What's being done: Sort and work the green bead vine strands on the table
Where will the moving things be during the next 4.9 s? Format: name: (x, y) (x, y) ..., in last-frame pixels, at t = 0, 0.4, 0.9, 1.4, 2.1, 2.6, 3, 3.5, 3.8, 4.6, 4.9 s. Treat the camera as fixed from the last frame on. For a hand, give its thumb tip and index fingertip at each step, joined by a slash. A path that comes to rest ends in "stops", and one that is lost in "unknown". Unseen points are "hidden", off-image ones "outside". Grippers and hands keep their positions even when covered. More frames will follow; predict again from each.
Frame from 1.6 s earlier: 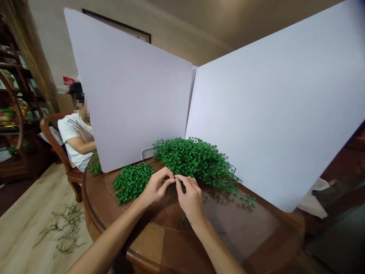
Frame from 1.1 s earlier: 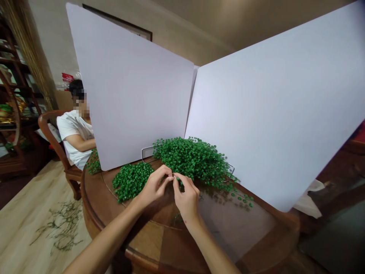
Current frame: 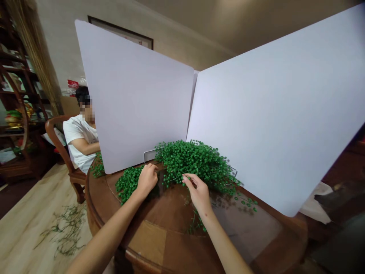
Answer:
green bead vine strand: (193, 209) (193, 210) (192, 211) (193, 213) (188, 213) (195, 211) (195, 212) (194, 215) (201, 218) (193, 217) (192, 219)
left hand: (154, 171)/(160, 170) (164, 172)/(165, 173) (159, 169)/(160, 171) (179, 182)/(179, 183) (178, 185)/(176, 189) (160, 177)/(161, 176) (174, 182)/(174, 183) (179, 185)/(177, 188) (187, 206)/(188, 209) (174, 185)/(176, 183) (175, 186)/(174, 187)
right hand: (185, 177)/(183, 176) (184, 177)/(182, 178) (184, 177)/(182, 179) (181, 180)/(179, 179) (180, 182)/(177, 182) (183, 178)/(181, 178) (183, 179)/(181, 178) (181, 185)/(178, 182) (190, 179)/(188, 178) (180, 184)/(177, 183) (179, 188)/(174, 185)

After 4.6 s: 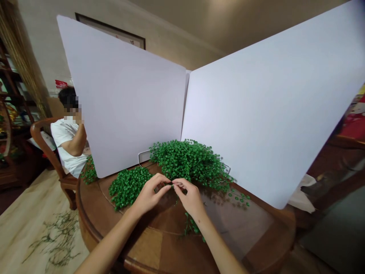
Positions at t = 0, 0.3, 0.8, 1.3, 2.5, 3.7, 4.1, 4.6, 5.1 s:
green bead vine strand: (189, 218) (188, 219) (188, 220) (183, 220) (188, 218) (186, 224) (197, 218) (197, 222) (194, 222)
left hand: (169, 186)/(171, 184) (170, 187)/(169, 188) (172, 192)/(170, 194) (170, 191)/(169, 193) (160, 182)/(160, 183) (171, 193)/(169, 194) (173, 202)/(175, 203) (142, 180)/(145, 179) (184, 190)/(188, 196)
right hand: (175, 185)/(172, 183) (174, 189)/(169, 185) (174, 189)/(169, 192) (174, 186)/(167, 188) (175, 183)/(173, 185) (174, 194)/(170, 204) (183, 181)/(179, 188) (219, 185)/(217, 187) (222, 190)/(220, 193)

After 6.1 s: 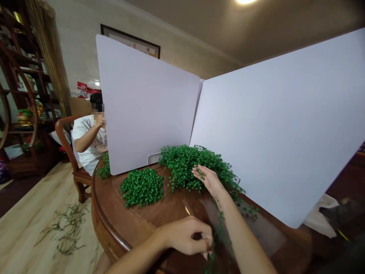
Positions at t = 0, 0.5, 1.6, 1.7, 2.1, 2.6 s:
green bead vine strand: (213, 245) (196, 230) (185, 202) (185, 207) (188, 212) (192, 212)
left hand: (209, 242)/(206, 248) (199, 205)/(196, 216) (190, 194)/(184, 193) (188, 192)/(183, 193) (190, 200)/(186, 196) (191, 206)/(187, 201)
right hand: (197, 165)/(196, 167) (211, 167)/(203, 175) (188, 202)/(189, 204) (190, 200)/(188, 201) (193, 198)/(192, 197) (193, 208)/(190, 208)

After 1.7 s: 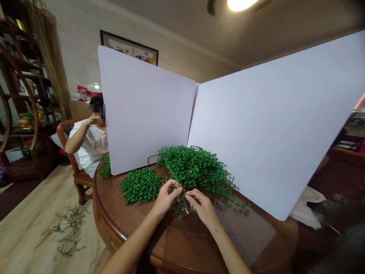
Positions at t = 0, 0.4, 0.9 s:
green bead vine strand: (181, 202) (184, 207) (188, 207)
left hand: (184, 189)/(180, 190) (186, 195)/(183, 192) (187, 201)/(183, 197)
right hand: (186, 196)/(185, 198) (189, 195)/(188, 194) (188, 203)/(187, 204)

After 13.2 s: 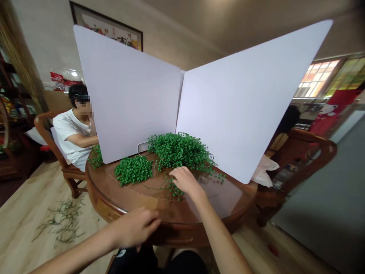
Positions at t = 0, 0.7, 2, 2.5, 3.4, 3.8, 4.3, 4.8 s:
green bead vine strand: (174, 186) (171, 149) (169, 154) (169, 154) (167, 159) (166, 157) (168, 155) (167, 159)
left hand: (164, 211)/(160, 217) (172, 147)/(173, 149) (169, 150)/(170, 152) (170, 151)/(170, 155) (163, 147)/(165, 150) (171, 160)/(170, 146) (169, 152)/(164, 153) (171, 155)/(169, 158)
right hand: (174, 177)/(170, 177) (175, 145)/(174, 148) (173, 151)/(170, 152) (171, 155)/(171, 156) (169, 160)/(172, 162) (170, 155)/(171, 159) (174, 153)/(171, 154) (173, 156)/(171, 157)

